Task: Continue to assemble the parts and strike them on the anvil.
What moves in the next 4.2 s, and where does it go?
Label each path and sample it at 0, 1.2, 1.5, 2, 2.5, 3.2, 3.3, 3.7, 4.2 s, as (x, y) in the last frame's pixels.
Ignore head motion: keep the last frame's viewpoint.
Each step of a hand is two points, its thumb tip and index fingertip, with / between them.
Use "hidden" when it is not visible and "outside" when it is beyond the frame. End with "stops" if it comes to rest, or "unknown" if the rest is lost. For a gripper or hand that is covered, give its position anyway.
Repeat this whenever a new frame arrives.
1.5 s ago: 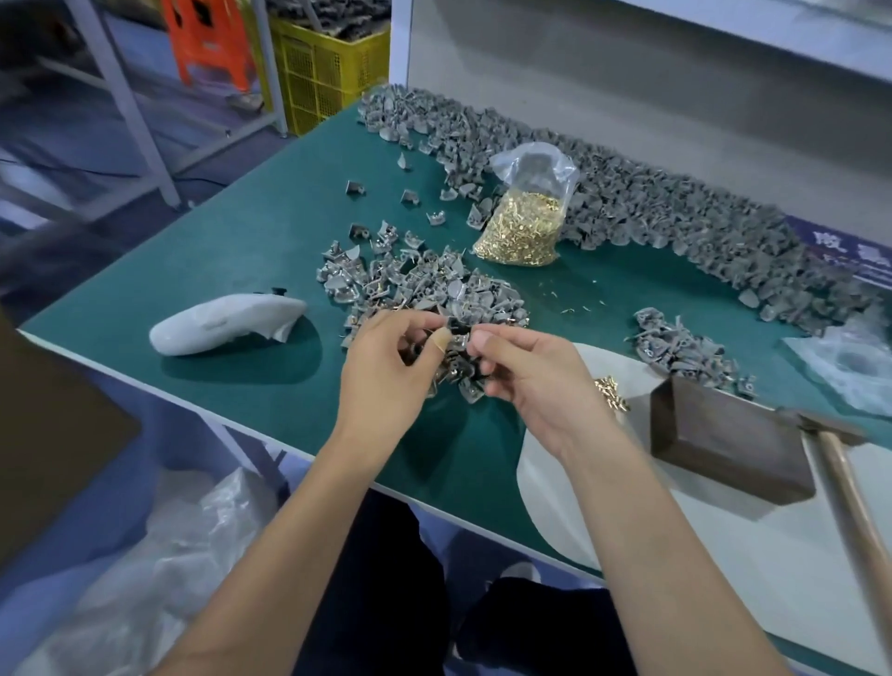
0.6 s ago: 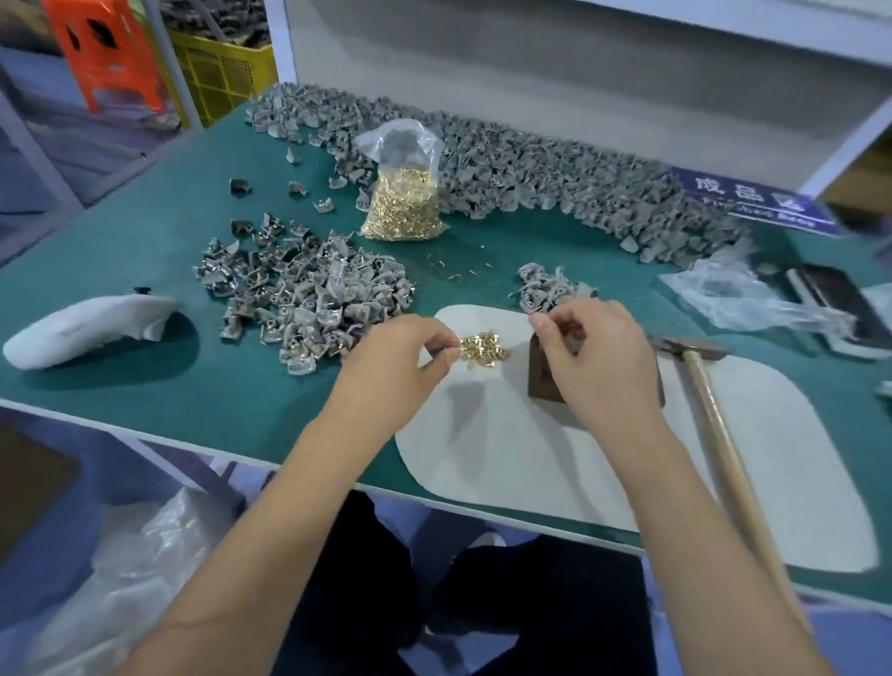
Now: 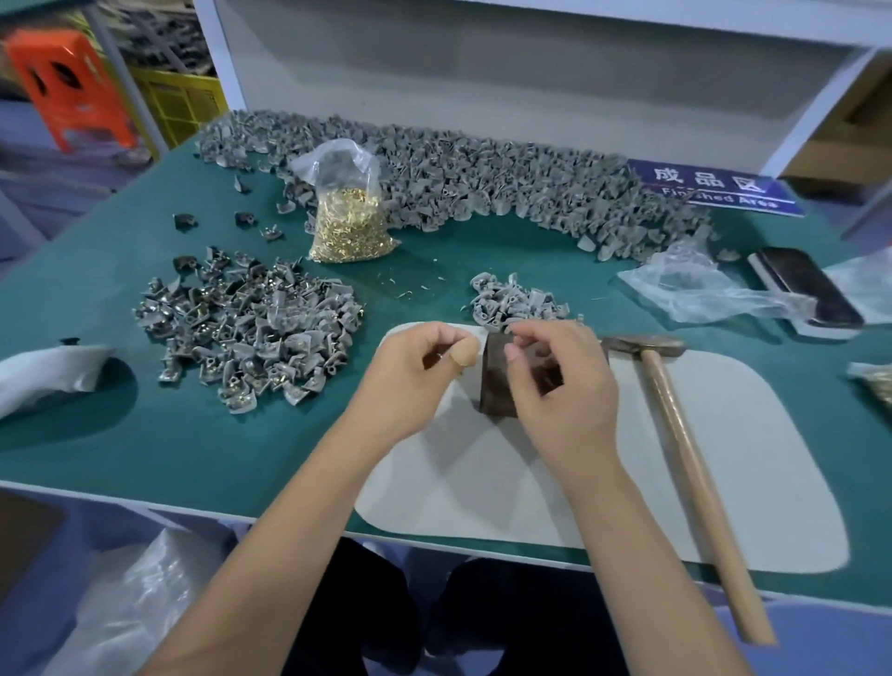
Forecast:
left hand: (471, 338)/(476, 352) (484, 314)/(490, 294) (478, 319)/(495, 298) (475, 306)/(480, 299) (509, 336)/(514, 319) (516, 337)/(530, 324) (515, 336)/(530, 324) (513, 346)/(522, 336) (514, 339)/(527, 324)
right hand: (520, 348)/(517, 331) (543, 337)/(547, 337) (550, 334)/(553, 333) (546, 325)/(547, 323) (548, 338)/(547, 334) (544, 344)/(537, 338) stops

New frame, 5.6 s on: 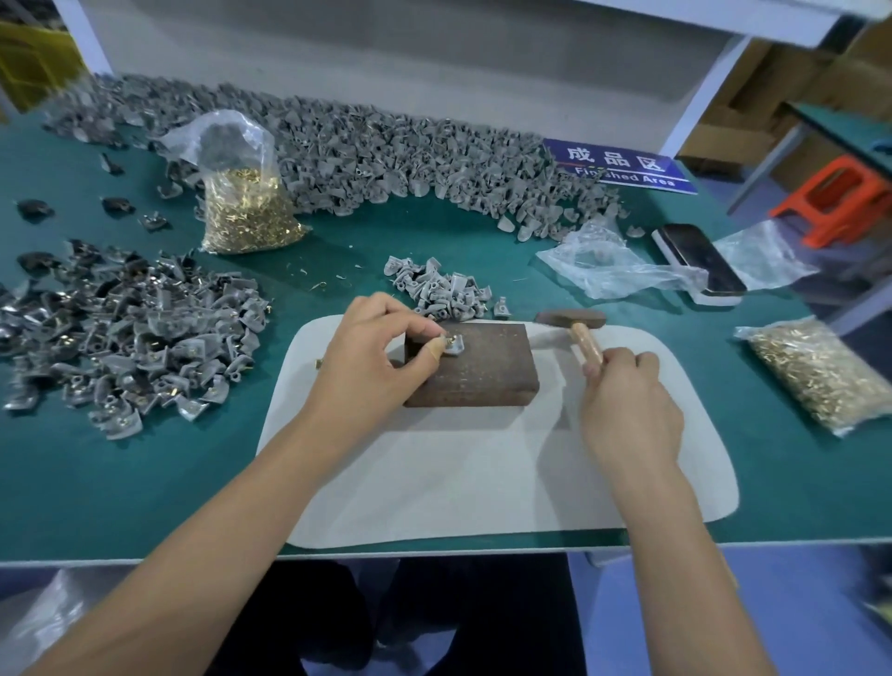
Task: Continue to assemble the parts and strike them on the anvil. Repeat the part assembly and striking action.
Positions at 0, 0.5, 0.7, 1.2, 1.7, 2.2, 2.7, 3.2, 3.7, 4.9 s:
wooden-handled hammer: (592, 357) (521, 347) (510, 329) (496, 341) (501, 341) (545, 333) (556, 357) (575, 435) stops
small grey plastic part: (453, 344) (452, 344) (452, 343) (454, 345) (453, 346) (452, 343) (461, 355) (449, 345) (338, 315) hidden
left hand: (438, 341)/(441, 338) (439, 344)/(439, 338) (438, 342)/(439, 339) (438, 341)/(436, 340) (439, 339)/(438, 338) (439, 339)/(439, 337) (444, 353)/(447, 349) (438, 352)/(442, 346) (331, 322)/(329, 312) (346, 385)/(337, 351)
right hand: (602, 361)/(612, 368) (529, 351)/(527, 367) (527, 343)/(518, 328) (513, 356)/(504, 342) (518, 352)/(513, 351) (559, 344)/(546, 337) (564, 357)/(564, 362) (462, 348)/(453, 344) (356, 315)/(347, 317) (486, 333)/(477, 333)

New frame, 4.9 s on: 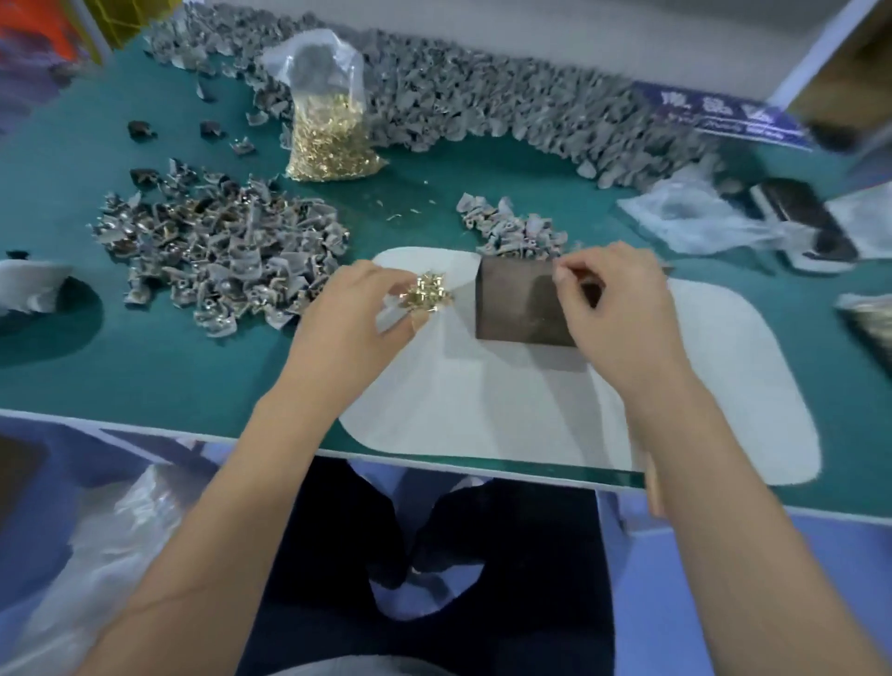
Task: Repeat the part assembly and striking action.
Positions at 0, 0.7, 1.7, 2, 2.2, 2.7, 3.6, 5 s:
small grey plastic part: hidden hidden hidden hidden hidden hidden (525, 210) (550, 215)
tiny brass rivet: hidden hidden hidden (531, 216) (546, 206) (574, 224) hidden hidden
left hand: (419, 312)/(412, 278) (421, 296)/(409, 278) (445, 260)/(439, 270) (525, 217)/(519, 234) (539, 203)/(542, 215) (504, 230)/(508, 220) (523, 209)/(518, 214) (540, 215)/(542, 208)
right hand: (565, 271)/(554, 272) (570, 281)/(558, 279) (563, 283)/(554, 280) (554, 235)/(561, 216) (554, 209)/(561, 193) (582, 222)/(582, 227) (558, 232)/(556, 230) (562, 222)/(559, 218)

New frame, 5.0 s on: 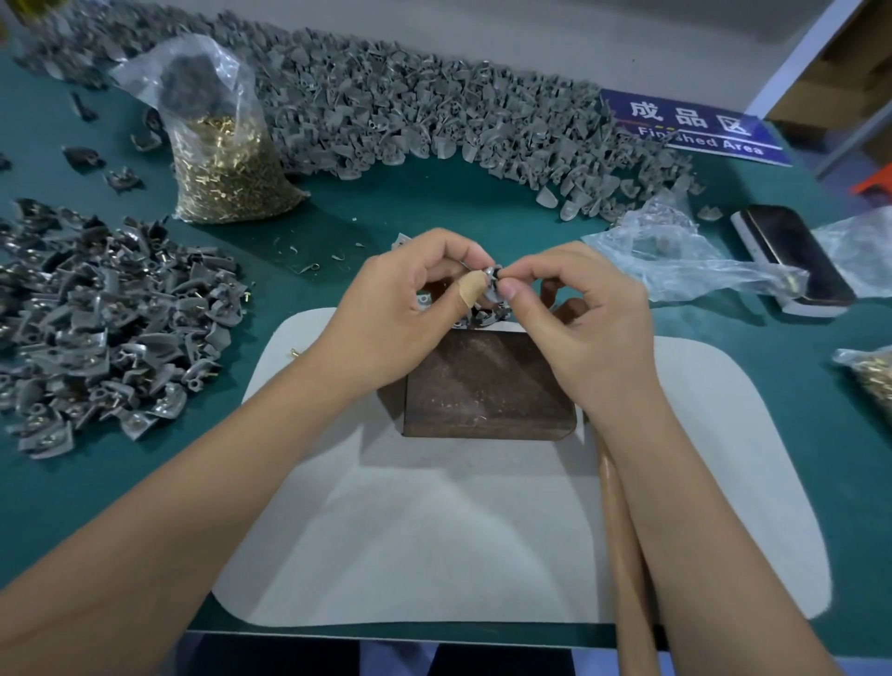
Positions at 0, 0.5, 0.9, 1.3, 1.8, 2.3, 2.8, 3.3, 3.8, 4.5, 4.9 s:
wooden-handled hammer: (615, 495) (615, 495) (615, 495) (615, 495) (615, 495) (615, 495) (615, 495) (615, 495) (650, 481) (660, 339) (739, 481)
small grey plastic part: (492, 277) (495, 280) (494, 277) (488, 273) (486, 278) (501, 279) (498, 279) (499, 279) (515, 324) (483, 332) (483, 331)
tiny brass rivet: hidden hidden hidden hidden hidden (501, 278) (495, 275) (504, 295) (513, 315) (482, 325) (481, 326)
left hand: (479, 278)/(481, 268) (482, 285)/(485, 273) (480, 276)/(488, 262) (474, 277)/(476, 267) (474, 279)/(480, 263) (488, 285)/(491, 269) (485, 280)/(490, 264) (492, 285)/(492, 276) (502, 320)/(504, 318) (467, 329)/(466, 324) (469, 326)/(467, 320)
right hand: (507, 285)/(503, 282) (509, 292)/(502, 293) (508, 281)/(501, 282) (503, 284)/(495, 281) (501, 290)/(492, 283) (513, 288)/(512, 284) (509, 291)/(506, 291) (522, 283)/(510, 275) (602, 332)/(621, 375) (619, 319)/(617, 304) (565, 310)/(558, 296)

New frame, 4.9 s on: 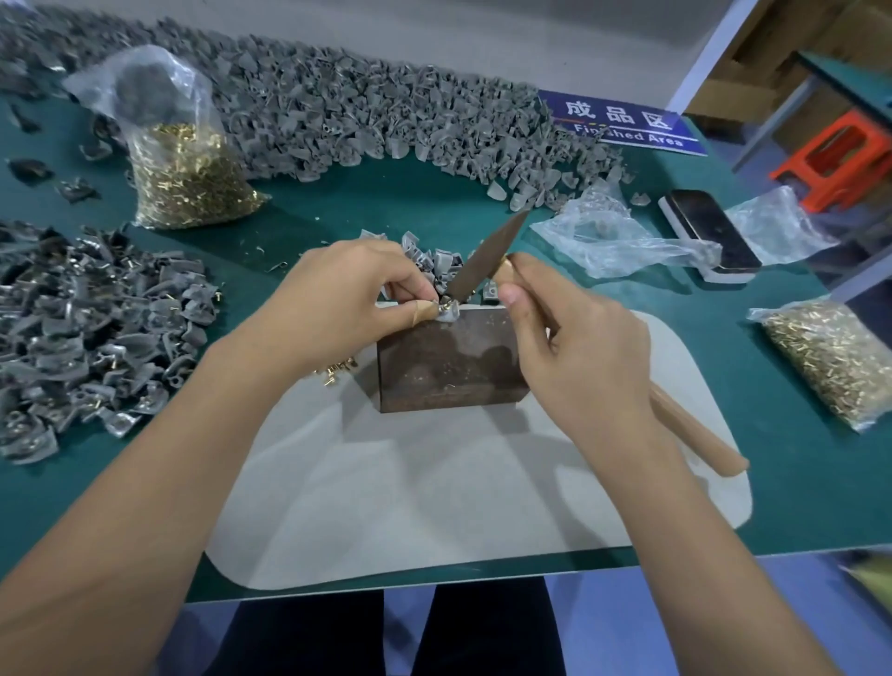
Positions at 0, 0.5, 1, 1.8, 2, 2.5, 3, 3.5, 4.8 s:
wooden-handled hammer: (661, 404) (658, 408) (655, 397) (660, 407) (659, 410) (660, 410) (659, 414) (669, 402) (600, 398)
small grey plastic part: (447, 311) (447, 311) (446, 310) (446, 314) (445, 314) (441, 315) (443, 312) (442, 313) (392, 264)
left hand: (435, 307)/(433, 302) (433, 302)/(433, 300) (434, 304)/(431, 300) (433, 312)/(433, 310) (434, 311)/(433, 309) (431, 308)/(430, 305) (430, 308)/(430, 303) (426, 308)/(427, 304) (387, 266)/(385, 269)
right hand: (517, 284)/(510, 274) (517, 280)/(512, 278) (510, 284)/(502, 274) (512, 291)/(502, 275) (513, 289)/(501, 270) (505, 291)/(496, 279) (514, 280)/(503, 258) (504, 291)/(495, 274) (467, 260)/(466, 274)

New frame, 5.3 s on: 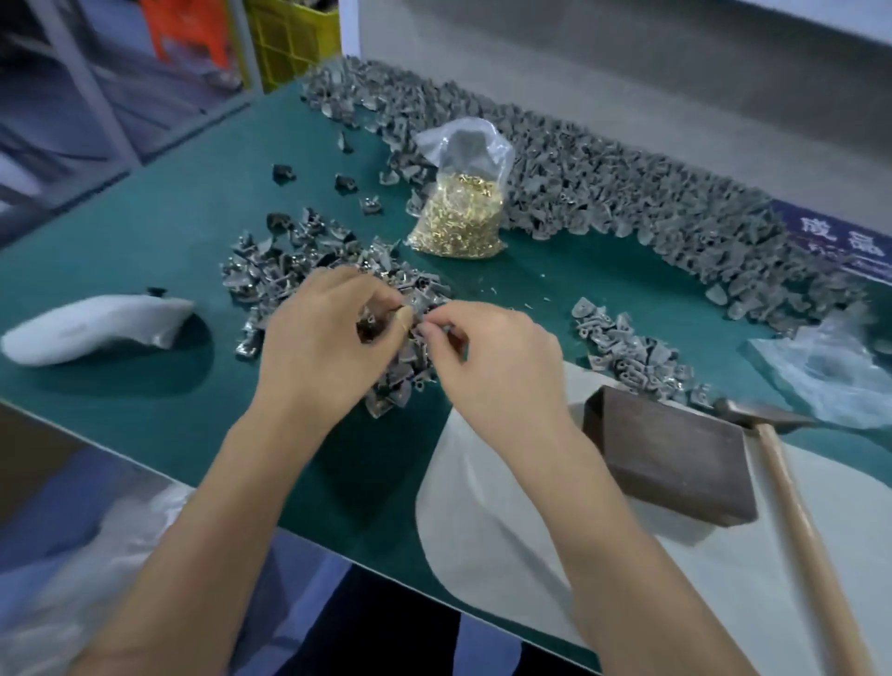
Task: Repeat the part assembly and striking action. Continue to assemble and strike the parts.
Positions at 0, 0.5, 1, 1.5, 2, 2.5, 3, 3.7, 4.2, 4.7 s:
tiny brass rivet: hidden hidden hidden hidden (629, 340) hidden hidden hidden hidden (667, 311)
left hand: (405, 311)/(401, 308) (474, 402)/(475, 409) (494, 410)/(494, 411) (517, 430)/(518, 427) (626, 336)/(619, 359) (596, 285)/(592, 290) (606, 337)/(618, 312) (638, 315)/(666, 294) (645, 310)/(651, 298) (655, 316)/(669, 301)
right hand: (430, 321)/(425, 326) (582, 325)/(576, 335) (585, 357)/(574, 373) (613, 345)/(584, 354) (645, 342)/(632, 330) (696, 309)/(695, 312) (668, 319)/(663, 322) (679, 313)/(675, 315) (686, 311)/(685, 307) (674, 318)/(673, 314)

